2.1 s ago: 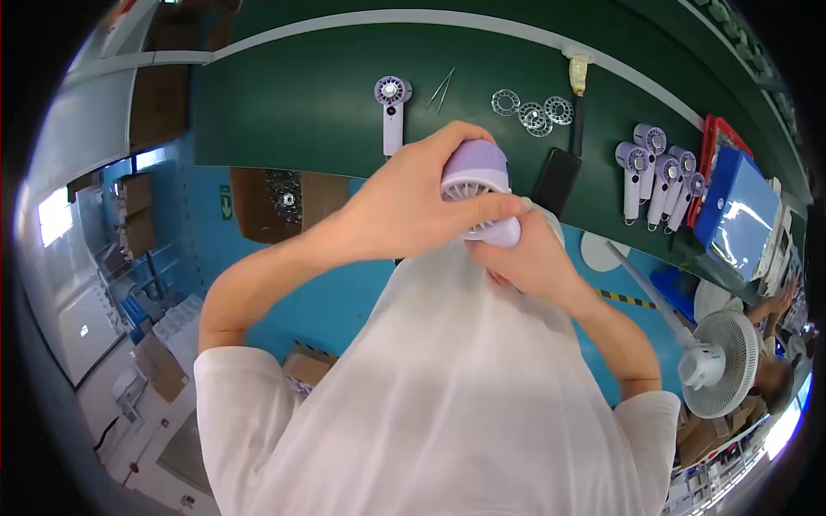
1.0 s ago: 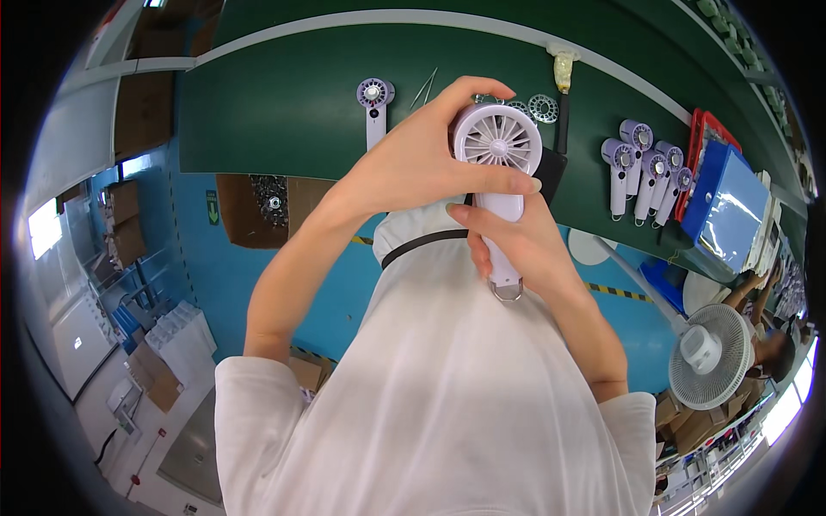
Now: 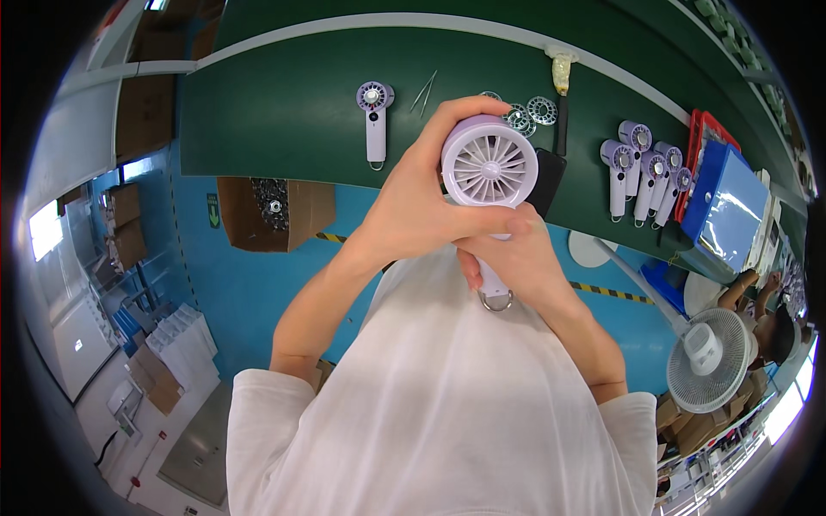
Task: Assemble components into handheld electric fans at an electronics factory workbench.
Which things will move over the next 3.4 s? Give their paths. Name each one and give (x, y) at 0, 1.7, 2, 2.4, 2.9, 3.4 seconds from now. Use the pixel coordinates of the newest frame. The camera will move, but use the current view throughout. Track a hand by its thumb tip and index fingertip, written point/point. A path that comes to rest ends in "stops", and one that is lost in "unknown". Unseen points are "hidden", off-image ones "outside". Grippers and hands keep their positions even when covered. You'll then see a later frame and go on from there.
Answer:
lavender handheld fan: (492, 200) (437, 237) (413, 229) (443, 167) (489, 177) (490, 186)
left hand: (515, 224)/(501, 109) (463, 276)/(437, 189) (432, 260)/(406, 186) (457, 199)/(452, 108) (442, 64)/(485, 85) (414, 60)/(471, 76)
right hand: (455, 234)/(459, 244) (442, 261)/(460, 228) (430, 253)/(444, 221) (422, 222)/(448, 195) (477, 206)/(466, 191) (477, 221)/(485, 198)

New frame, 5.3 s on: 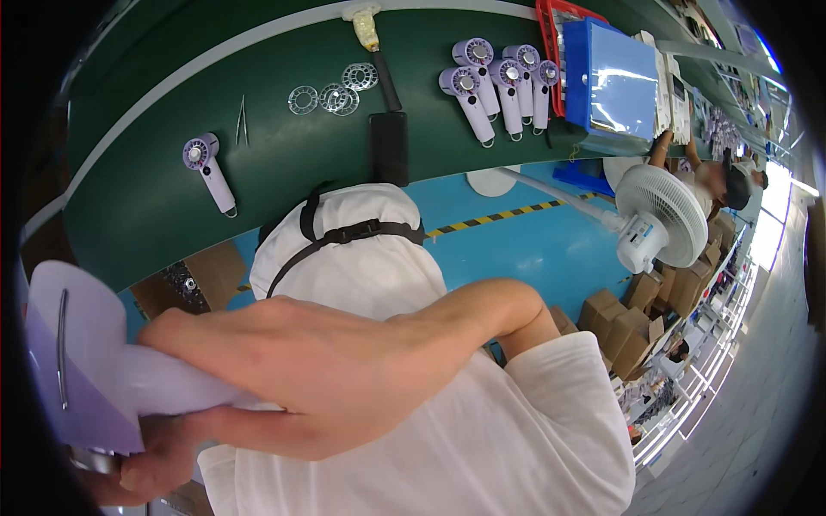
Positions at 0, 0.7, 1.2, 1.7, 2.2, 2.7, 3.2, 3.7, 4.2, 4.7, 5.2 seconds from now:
lavender handheld fan: (129, 374) (218, 199) (229, 199) (240, 196) (257, 180) (256, 185) (358, 87) (376, 85) (365, 112) (184, 202) (184, 181)
lavender handheld fan: (209, 170) (209, 170) (209, 170) (209, 170) (209, 170) (209, 170) (209, 170) (209, 170) (209, 170) (209, 170) (237, 149)
right hand: (217, 433)/(205, 380) (275, 208)/(265, 184) (282, 211)/(270, 176) (290, 205)/(276, 175) (295, 187)/(282, 179) (291, 193)/(278, 178) (369, 99)/(341, 81) (360, 105)/(343, 91) (367, 125)/(352, 110) (212, 211)/(209, 182) (242, 181)/(255, 159)

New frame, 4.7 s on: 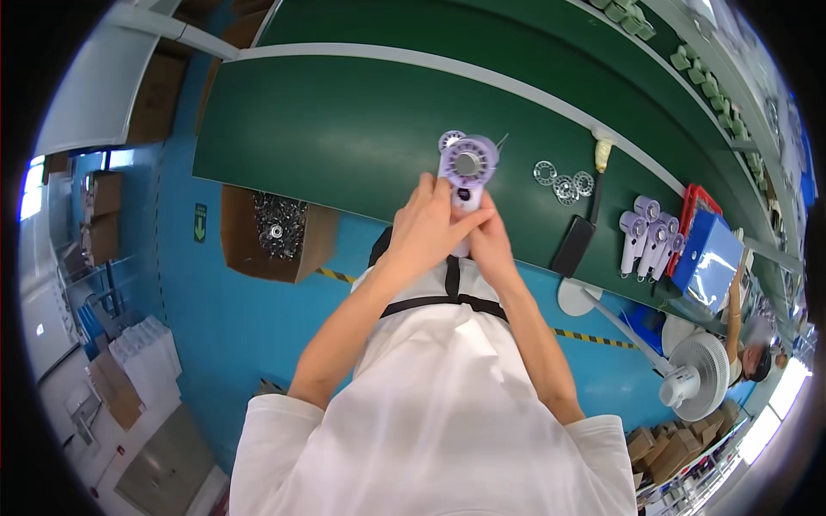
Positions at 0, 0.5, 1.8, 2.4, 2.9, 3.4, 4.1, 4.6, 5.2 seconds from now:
lavender handheld fan: (465, 188) (386, 157) (394, 149) stops
lavender handheld fan: (450, 142) (452, 167) (427, 151) stops
lavender handheld fan: (631, 240) (631, 240) (623, 237) (627, 238) (603, 220) (583, 247) (588, 262) stops
metal tweezers: (502, 141) (502, 141) (502, 141) (490, 140) (558, 153) stops
left hand: (479, 212)/(448, 189) (398, 164)/(377, 159) (390, 186)/(390, 190) (484, 160)/(477, 147) (574, 157)/(597, 167) (556, 155)/(593, 181) (567, 167)/(599, 188) (571, 167)/(602, 195) (576, 174)/(604, 197)
right hand: (453, 209)/(456, 183) (435, 195)/(455, 184) (612, 243)/(628, 245) (611, 249)/(623, 248) (570, 232)/(590, 222) (591, 225)/(609, 194) (593, 246)/(614, 213) (597, 243)/(615, 217) (602, 250)/(621, 210)

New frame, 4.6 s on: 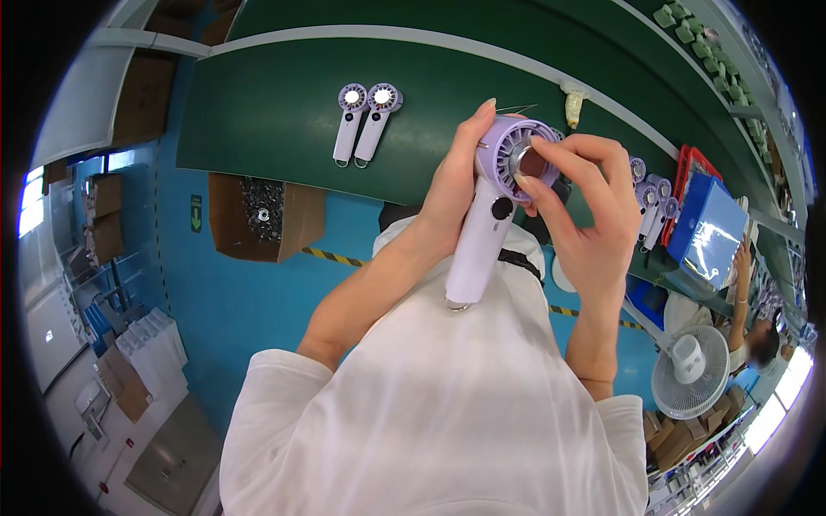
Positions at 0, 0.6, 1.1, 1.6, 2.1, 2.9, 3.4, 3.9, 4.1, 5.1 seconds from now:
lavender handheld fan: (496, 205) (504, 205) (505, 205) (490, 188) (496, 200) (471, 269) (437, 271) (452, 253) (452, 201) hidden
left hand: (482, 100)/(534, 131) (494, 108)/(540, 135) (492, 108)/(538, 133) (433, 93)/(518, 102) (513, 151)/(514, 111) (483, 243)/(456, 35) (355, 312)/(349, 185) (370, 230)/(405, 104) (492, 108)/outside (567, 209)/(504, 95)
right hand: (527, 186)/(541, 149) (534, 194)/(544, 138) (539, 189)/(552, 139) (525, 197)/(526, 193) (486, 220)/(474, 202) (455, 344)/(471, 302) (452, 355)/(468, 312) (450, 351)/(466, 304) (452, 245)/(444, 221) unknown

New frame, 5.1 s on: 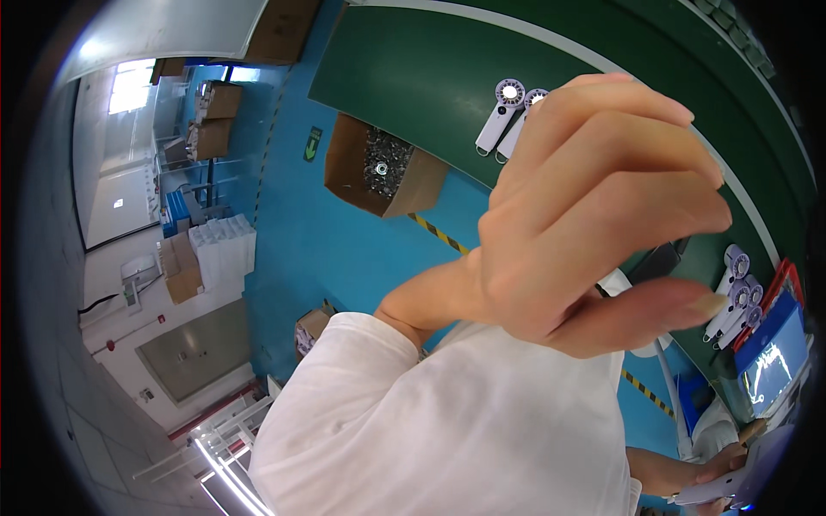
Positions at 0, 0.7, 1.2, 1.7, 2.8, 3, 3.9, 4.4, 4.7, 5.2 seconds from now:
lavender handheld fan: hidden (693, 302) (621, 209) (598, 229) (598, 256) (598, 258) (569, 242) (580, 237) (588, 229) (600, 267)
metal tweezers: (661, 165) (661, 165) (661, 165) (661, 165) (661, 165) (661, 165) (654, 160) (673, 169) (703, 226) (700, 263)
left hand: (704, 316)/(714, 218) (667, 199)/(673, 157) (654, 201)/(633, 135) (592, 114)/(629, 143) (603, 143)/(636, 178) (604, 145)/(638, 179) (572, 131)/(605, 160) (583, 130)/(620, 154) (598, 122)/(622, 156) (628, 164)/(647, 196)

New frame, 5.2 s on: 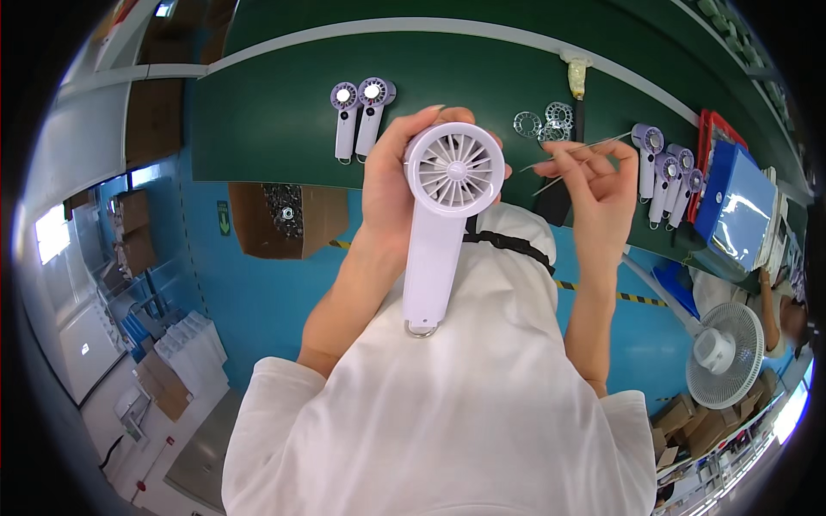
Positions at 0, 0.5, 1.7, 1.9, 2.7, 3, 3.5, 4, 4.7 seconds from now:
metal tweezers: (577, 156) hidden (549, 280) (534, 276) (495, 296) (500, 299) (493, 298) (588, 256) (582, 260)
left hand: (422, 106)/(457, 123) (413, 109)/(453, 127) (425, 114)/(472, 130) (426, 114)/(475, 130) (425, 116)/(467, 130) (429, 119)/(469, 132) (434, 118)/(475, 132) (410, 108)/(455, 119) (432, 112)/(478, 126)
right hand: (560, 153)/(588, 139) (510, 156)/(510, 146) (487, 240)/(495, 213) (488, 233)/(487, 208) (482, 248)/(464, 216) (485, 255)/(470, 221) (487, 249)/(469, 216) (538, 232)/(557, 193) (507, 214)/(511, 197)

